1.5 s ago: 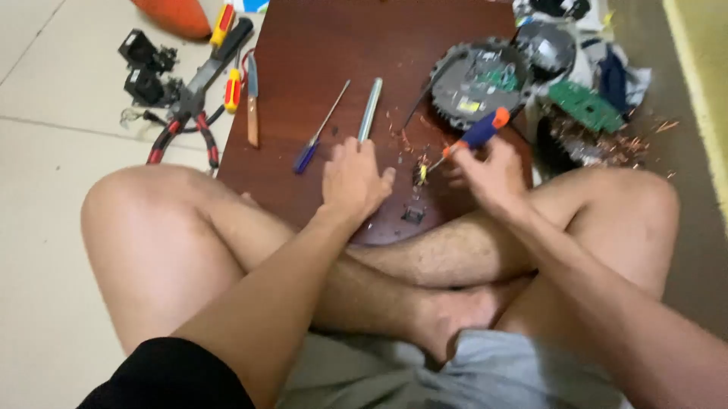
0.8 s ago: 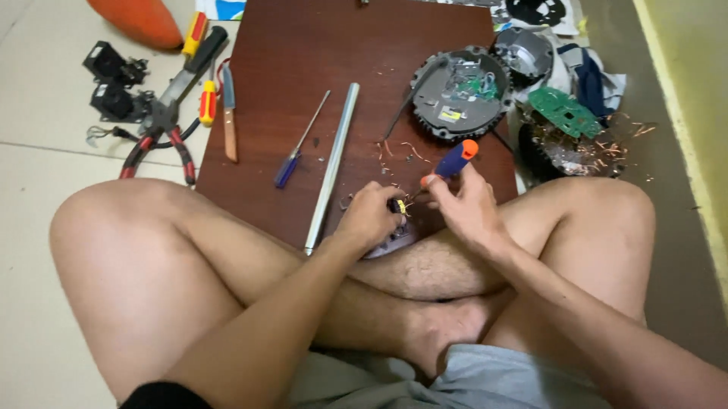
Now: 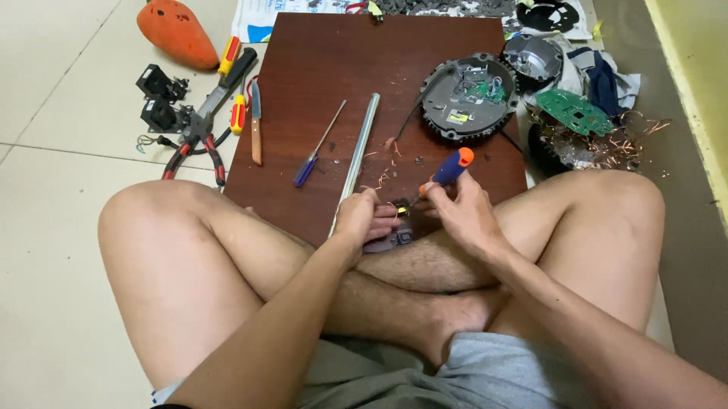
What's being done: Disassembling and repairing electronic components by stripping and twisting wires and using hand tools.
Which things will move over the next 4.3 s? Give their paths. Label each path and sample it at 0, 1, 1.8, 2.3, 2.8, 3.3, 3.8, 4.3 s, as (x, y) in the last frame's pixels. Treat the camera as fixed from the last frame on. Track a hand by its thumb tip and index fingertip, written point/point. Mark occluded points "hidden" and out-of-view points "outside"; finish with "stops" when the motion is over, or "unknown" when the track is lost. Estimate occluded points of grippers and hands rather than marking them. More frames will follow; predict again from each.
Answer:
blue and orange screwdriver: (437, 181) (431, 181) (437, 182) (429, 188) (426, 192) (420, 199) (418, 198) (432, 181)
left hand: (375, 199)/(375, 199) (394, 220)/(388, 209) (404, 225)/(392, 210) (399, 221)/(399, 210) (406, 234)/(405, 211) (402, 230)/(404, 208) stops
right hand: (425, 187)/(430, 184) (421, 196)/(430, 189) (422, 194)/(429, 188) (416, 200)/(427, 198) (419, 208)/(430, 205) (415, 216)/(429, 209) (412, 214)/(422, 206) (414, 194)/(422, 181)

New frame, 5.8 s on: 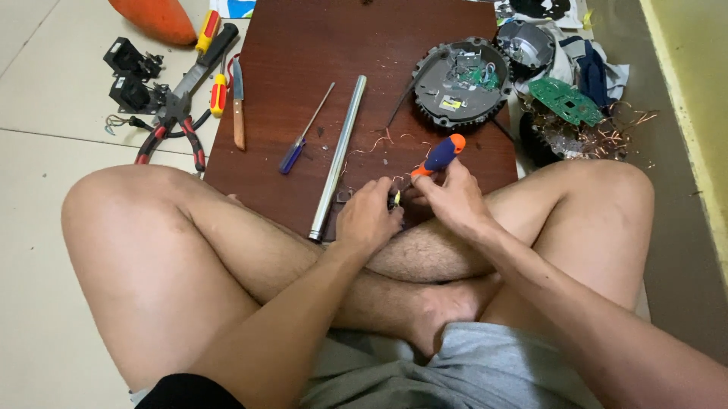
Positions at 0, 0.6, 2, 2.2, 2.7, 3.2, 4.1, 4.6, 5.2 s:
silver metal tube: (339, 157) (339, 157) (339, 157) (339, 157) (339, 157) (341, 161) (410, 112) (403, 169) (430, 116)
blue and orange screwdriver: (428, 167) (420, 169) (420, 166) (419, 167) (411, 173) (412, 172) (416, 168) hidden hidden
left hand: (397, 214)/(390, 197) (394, 212)/(393, 188) (396, 210)/(396, 186) (397, 210)/(395, 186) (376, 183)/(374, 175) (349, 171)/(337, 183) (398, 186)/(378, 194) (394, 222)/(373, 227) (426, 181)/(402, 193)
right hand: (411, 182)/(417, 172) (404, 181)/(416, 178) (403, 178)/(414, 182) (404, 179)/(412, 181) (395, 184)/(414, 181) (397, 185)/(415, 181) (398, 188)/(411, 176) (404, 196)/(409, 169) (408, 193)/(410, 198)

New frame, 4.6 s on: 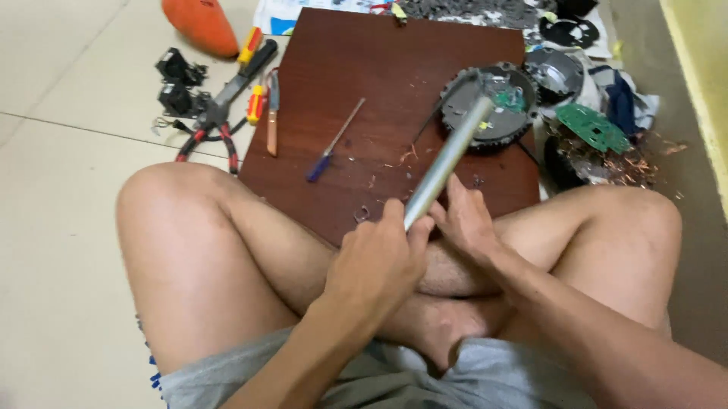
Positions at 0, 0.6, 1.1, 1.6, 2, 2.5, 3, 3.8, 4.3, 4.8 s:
silver metal tube: (440, 174) (474, 125) (450, 167) (471, 120) (469, 127) (455, 183) (378, 133) (384, 164) stops
blue and orange screwdriver: hidden hidden hidden hidden hidden (432, 181) (486, 164) (467, 175) stops
small black transformer coil with yellow tape: (427, 209) (427, 209) (427, 209) (427, 209) (427, 209) (427, 209) (427, 209) (435, 194) (427, 203) (417, 204)
left hand: (424, 225)/(401, 230) (460, 188)/(433, 198) (432, 223)/(408, 231) (453, 190)/(418, 195) (445, 214)/(417, 211) (433, 231)/(409, 239) (376, 154)/(356, 157) (423, 210)/(433, 184) (426, 218)/(415, 206) (424, 217)/(407, 199)
right hand: (428, 204)/(435, 179) (434, 201)/(435, 207) (433, 205)/(438, 171) (432, 192)/(428, 172) (431, 202)/(433, 182) (426, 202)/(430, 201) (465, 164)/(474, 170) (445, 210)/(447, 198) (439, 210)/(435, 190) (423, 219)/(418, 201)

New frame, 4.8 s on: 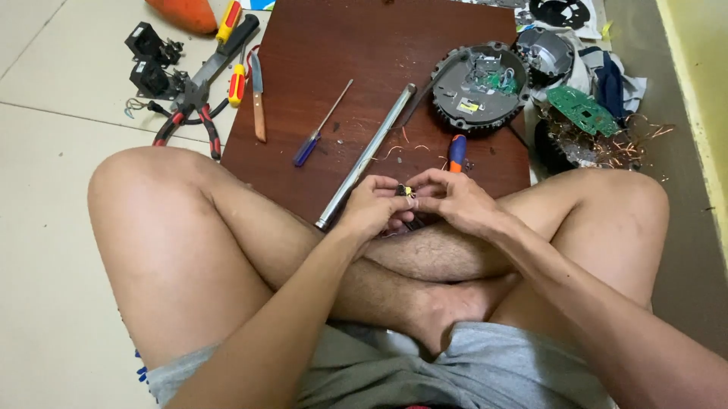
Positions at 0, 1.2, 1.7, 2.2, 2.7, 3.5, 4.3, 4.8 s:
small black transformer coil with yellow tape: (405, 192) (406, 190) (411, 201) (412, 192) (420, 177) (434, 172) stops
knife with wooden handle: (258, 98) (258, 98) (258, 98) (258, 98) (267, 81) (361, 161) (403, 222) (403, 223)
left hand: (412, 206)/(396, 187) (412, 201)/(406, 193) (413, 212)/(410, 199) (413, 206)/(411, 193) (309, 114)/(308, 117) (355, 138)/(377, 161) (408, 218)/(413, 228) (407, 218)/(413, 227)
right hand: (411, 207)/(406, 189) (418, 197)/(412, 185) (418, 201)/(416, 198) (423, 187)/(417, 187) (422, 166)/(423, 172) (446, 165)/(443, 160) (442, 173)/(435, 162) (439, 174)/(434, 165)

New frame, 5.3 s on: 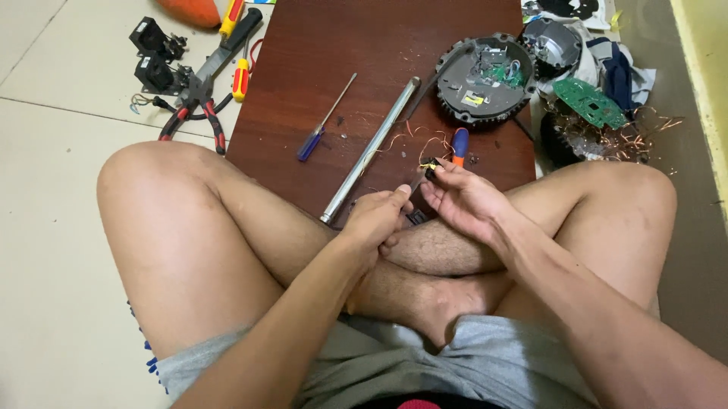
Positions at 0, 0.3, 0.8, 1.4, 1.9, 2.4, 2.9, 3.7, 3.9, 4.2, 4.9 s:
small black transformer coil with yellow tape: (432, 170) (426, 177) (425, 177) (428, 172) (425, 168) (427, 170) (426, 170) (423, 169) (423, 169) (417, 184) (426, 174)
knife with wooden handle: (396, 212) (384, 247) (386, 247) (394, 176) (394, 182) (395, 186) (396, 188) (393, 169) (393, 163) (392, 156) (389, 181)
left hand: (401, 188)/(408, 210) (408, 193)/(417, 204) (413, 178)/(422, 194) (399, 164)/(405, 168) (402, 168)/(410, 169) (404, 176)/(410, 167) (408, 181)/(415, 165) (405, 181)/(421, 167) (400, 177)/(416, 164) (389, 154)/(407, 140) (408, 175)/(415, 183)
right hand: (439, 167)/(434, 158) (434, 171)/(429, 164) (429, 170)/(420, 167) (438, 159)/(428, 171) (438, 158)/(431, 166) (439, 153)/(426, 168) (438, 152)/(428, 169) (435, 153)/(428, 169) (432, 157)/(427, 169) (416, 166)/(418, 178) (433, 157)/(426, 174)

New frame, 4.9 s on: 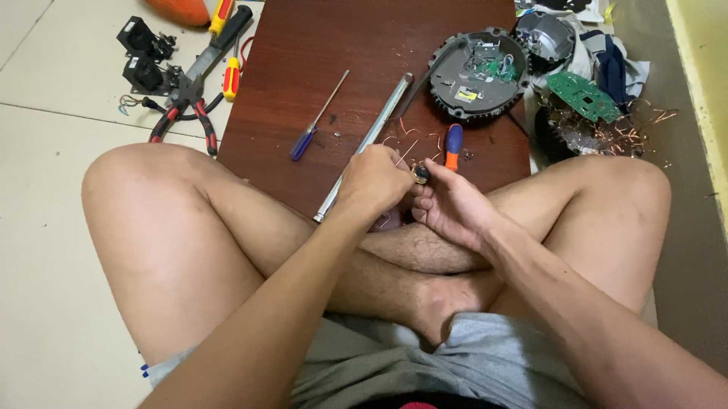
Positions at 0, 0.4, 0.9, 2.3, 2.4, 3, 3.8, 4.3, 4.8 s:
small black transformer coil with yellow tape: (421, 174) (418, 180) (417, 184) (424, 176) (425, 176) (414, 183) (415, 193) (426, 193) (421, 182)
knife with wooden handle: (381, 182) (375, 178) (361, 190) (367, 222) (369, 221) (368, 230) (359, 230) (352, 240) (358, 237)
left hand: (402, 175)/(410, 183) (412, 181)/(407, 181) (406, 182)/(398, 183) (412, 188)/(411, 182) (411, 183)/(409, 183) (408, 195)/(408, 197) (397, 189)/(396, 192) (387, 190)/(386, 199) (383, 185)/(383, 191)
right hand: (428, 156)/(421, 173) (423, 159)/(417, 179) (418, 166)/(417, 185) (429, 144)/(412, 182) (430, 143)/(414, 181) (413, 165)/(411, 181) (408, 175)/(421, 192) (423, 174)/(431, 192) (424, 167)/(434, 188)

